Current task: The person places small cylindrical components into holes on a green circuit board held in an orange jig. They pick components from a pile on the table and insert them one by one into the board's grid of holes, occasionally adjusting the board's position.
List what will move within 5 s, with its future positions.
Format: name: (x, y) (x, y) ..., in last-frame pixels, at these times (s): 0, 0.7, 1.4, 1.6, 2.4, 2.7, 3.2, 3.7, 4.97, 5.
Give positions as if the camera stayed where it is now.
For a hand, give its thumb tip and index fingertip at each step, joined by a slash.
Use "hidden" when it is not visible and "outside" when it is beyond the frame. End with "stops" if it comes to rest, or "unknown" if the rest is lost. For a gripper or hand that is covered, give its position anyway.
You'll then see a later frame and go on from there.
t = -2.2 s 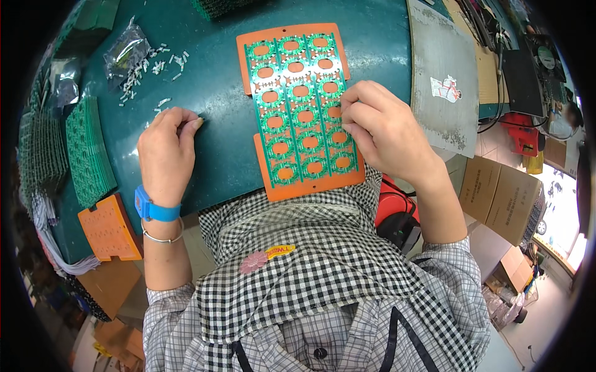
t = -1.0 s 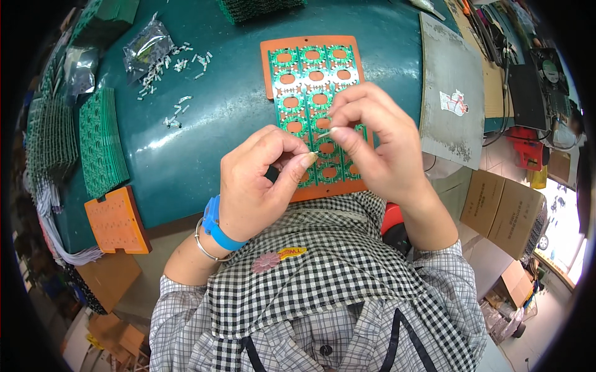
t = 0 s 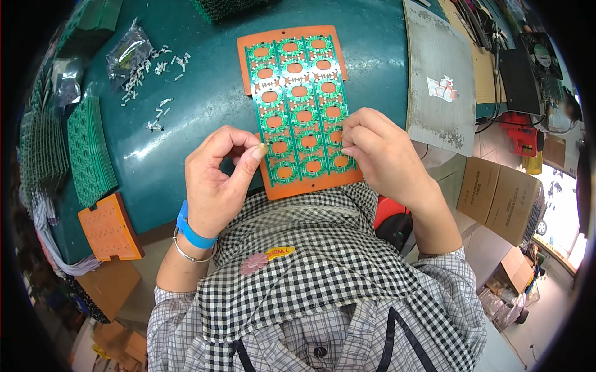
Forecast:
green circuit board in orange jig: (301, 107) (301, 107) (301, 107) (301, 107) (358, 84) (316, 103) (310, 103) stops
small white cylindrical component: hidden hidden hidden hidden hidden (265, 133) (298, 148) hidden hidden hidden
left hand: (260, 148)/(254, 149) (259, 152)/(254, 153) (290, 202)/(287, 201) (316, 234)/(312, 230) (238, 141)/(239, 141) (255, 135)/(257, 136) (288, 148)/(285, 148) (262, 87)/(265, 90) (251, 79)/(259, 84) (250, 79)/(259, 84)
right hand: (351, 148)/(351, 141) (354, 149)/(349, 140) (359, 131)/(359, 119) (350, 40)/(347, 32) (439, 115)/(420, 110) (322, 197)/(309, 187) (303, 147)/(303, 137) (285, 39)/(288, 37) (277, 55)/(277, 44) (276, 57)/(275, 45)

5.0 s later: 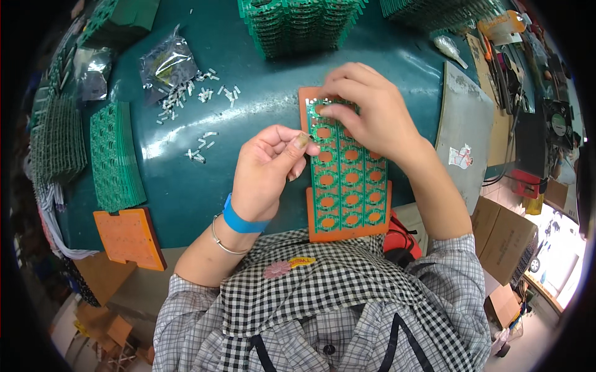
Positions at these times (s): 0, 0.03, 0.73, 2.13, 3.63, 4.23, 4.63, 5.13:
small white cylindrical component: (310, 137) (309, 137) (332, 116) hidden hidden hidden hidden hidden
small white cylindrical component: hidden hidden hidden hidden hidden (301, 170) (314, 195) hidden
left hand: (302, 136)/(308, 140) (302, 136)/(308, 141) (240, 97)/(229, 98) (285, 155)/(284, 143) (294, 171)/(300, 161) (298, 174)/(297, 149) (307, 194)/(304, 166) (232, 125)/(224, 122)
right hand: (327, 113)/(330, 103) (327, 117)/(329, 106) (338, 113)/(344, 109) (334, 121)/(331, 105) (331, 144)/(331, 135) (330, 147)/(331, 140) (321, 193)/(315, 182) (339, 159)/(344, 155)

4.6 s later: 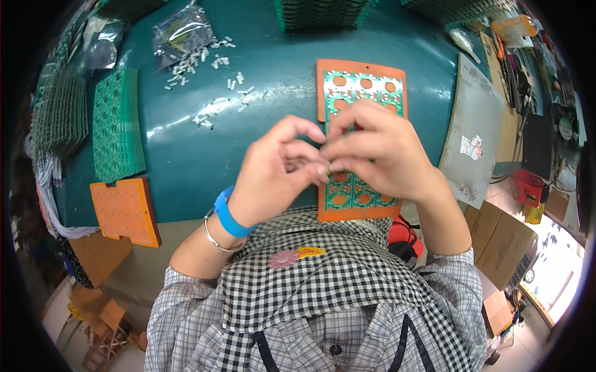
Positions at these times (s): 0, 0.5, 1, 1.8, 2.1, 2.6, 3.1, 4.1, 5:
small white cylindrical component: hidden hidden hidden (279, 125) (306, 144) (338, 161) hidden hidden hidden
small white cylindrical component: hidden hidden hidden hidden hidden hidden hidden (316, 163) (346, 188)
left hand: (321, 166)/(319, 136) (245, 94)/(237, 89) (245, 96)/(246, 88) (275, 126)/(274, 115) (293, 142)/(298, 125) (314, 159)/(316, 151) (246, 103)/(241, 101) (312, 164)/(310, 162) (325, 183)/(330, 176)
right hand: (336, 165)/(332, 150) (355, 133)/(361, 130) (351, 138)/(354, 135) (348, 138)/(351, 128) (348, 152)/(347, 135) (344, 157)/(354, 154) (352, 165)/(358, 162) (341, 180)/(348, 167) (352, 187)/(359, 184)

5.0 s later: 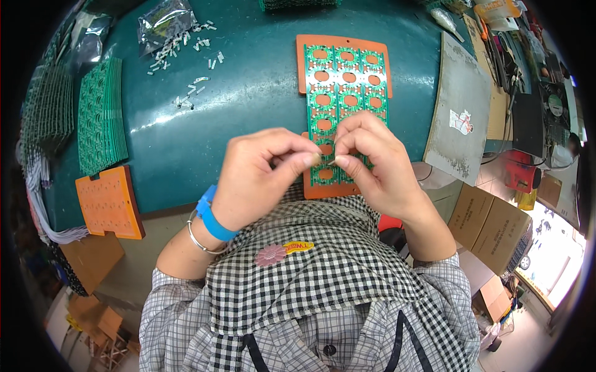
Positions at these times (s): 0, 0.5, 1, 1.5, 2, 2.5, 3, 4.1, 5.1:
small white cylindrical component: hidden hidden hidden (300, 147) (324, 152) (330, 157) hidden (335, 180) hidden
left hand: (309, 157)/(313, 150) (292, 141)/(299, 133) (292, 143)/(299, 135) (292, 153)/(300, 129) (311, 153)/(315, 118) (316, 157)/(316, 124) (296, 149)/(312, 137) (326, 186)/(336, 178) (302, 158)/(307, 143)
right hand: (338, 161)/(345, 157) (338, 163)/(343, 159) (336, 163)/(341, 158) (333, 170)/(334, 159) (332, 154)/(334, 140) (337, 160)/(344, 149) (336, 166)/(339, 160) (340, 180)/(341, 171) (337, 166)/(343, 158)

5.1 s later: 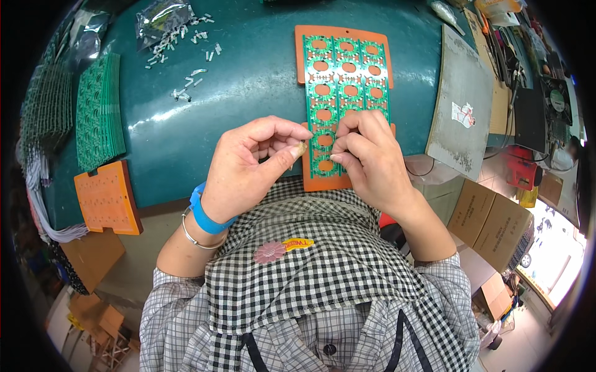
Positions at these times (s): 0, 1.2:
right hand: (337, 158)/(344, 150) (326, 166)/(333, 151)

